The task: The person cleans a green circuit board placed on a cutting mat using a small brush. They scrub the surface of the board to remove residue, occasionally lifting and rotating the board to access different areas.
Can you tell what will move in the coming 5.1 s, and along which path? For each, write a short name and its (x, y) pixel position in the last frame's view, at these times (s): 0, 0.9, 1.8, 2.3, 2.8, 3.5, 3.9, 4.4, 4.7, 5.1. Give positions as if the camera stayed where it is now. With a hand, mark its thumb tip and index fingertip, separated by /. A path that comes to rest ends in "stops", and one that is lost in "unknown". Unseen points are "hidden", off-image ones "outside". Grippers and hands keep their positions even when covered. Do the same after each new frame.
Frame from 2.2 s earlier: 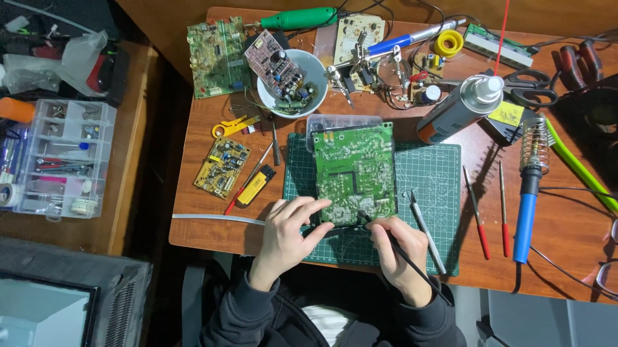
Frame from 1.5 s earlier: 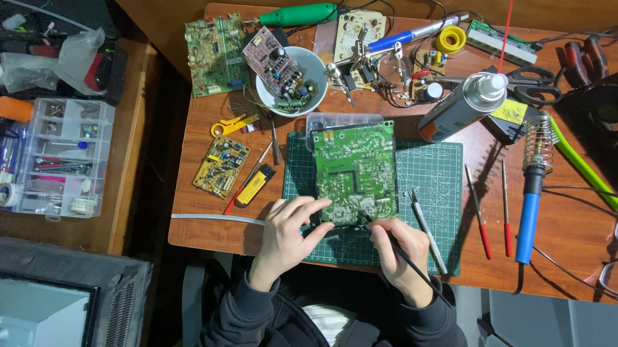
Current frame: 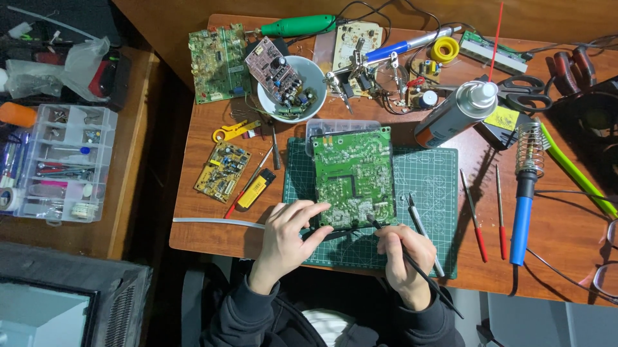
small black brush: (413, 264) (406, 259) stops
right hand: (392, 231)/(375, 236) (383, 229)/(372, 234) stops

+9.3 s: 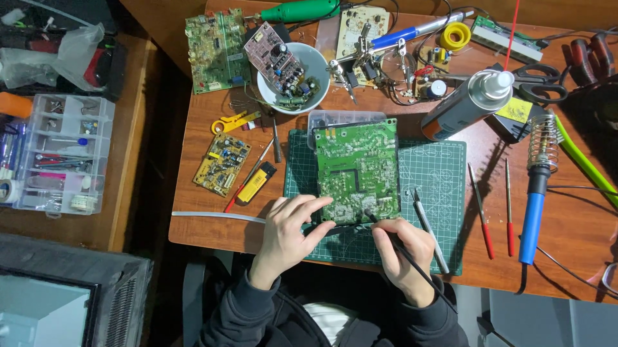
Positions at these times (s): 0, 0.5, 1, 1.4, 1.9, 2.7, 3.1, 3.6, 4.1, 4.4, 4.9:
small black brush: (408, 257) (408, 257) (406, 255) (405, 255) (406, 258) (414, 267) (413, 262) (406, 257) (400, 250) (394, 253) (410, 260)
right hand: (376, 228)/(373, 231) (376, 227)/(372, 230) (374, 227)/(370, 228) (373, 227)/(370, 229) (373, 227)/(371, 229) (387, 229)/(379, 232) (396, 231)/(382, 221) (388, 227)/(378, 217) (382, 226)/(373, 210) (369, 238)/(368, 213) (400, 229)/(388, 232)

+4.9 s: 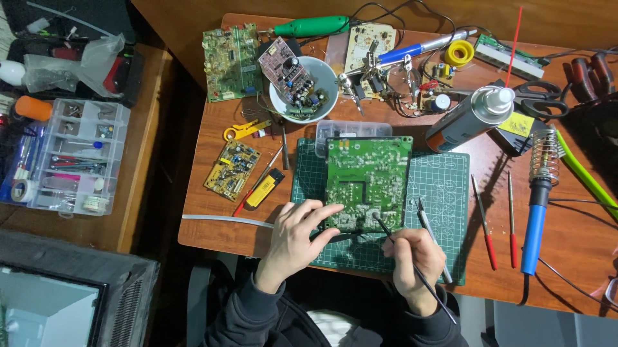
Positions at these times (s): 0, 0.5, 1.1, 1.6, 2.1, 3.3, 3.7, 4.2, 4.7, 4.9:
right hand: (404, 237)/(393, 240) (386, 238)/(380, 245) (389, 239)/(379, 241) (395, 246)/(371, 247) (398, 255)/(373, 244) (390, 246)/(380, 256) (392, 239)/(383, 239) (394, 240)/(380, 250) stops

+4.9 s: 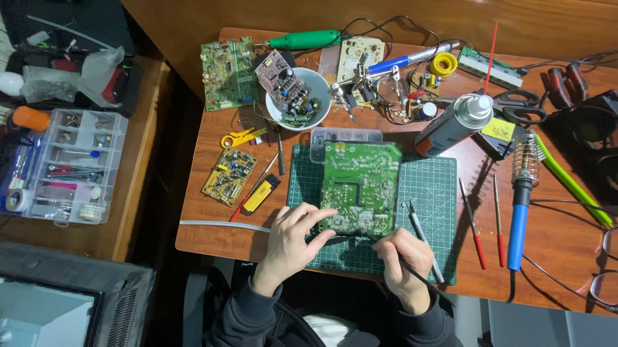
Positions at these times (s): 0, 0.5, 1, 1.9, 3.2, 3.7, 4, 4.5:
large green circuit board: (360, 189) (364, 190) (364, 191) (364, 190) (345, 178) (339, 172) (343, 175) (344, 180)
small black brush: (408, 268) (406, 268) (408, 271) (409, 270) (409, 251) (396, 242) (400, 241) (405, 241)
left hand: (333, 231)/(334, 212) (338, 230)/(325, 186) (330, 224)/(325, 196) (339, 206)/(333, 172) (344, 214)/(315, 185) (340, 211)/(297, 204) (339, 241)/(313, 205) (347, 263)/(351, 222)
right hand: (386, 239)/(375, 252) (385, 240)/(371, 243) (390, 241)/(375, 250) (383, 236)/(371, 251) (380, 234)/(390, 223) (368, 233)/(378, 216) (374, 230)/(382, 214) (387, 226)/(388, 215)

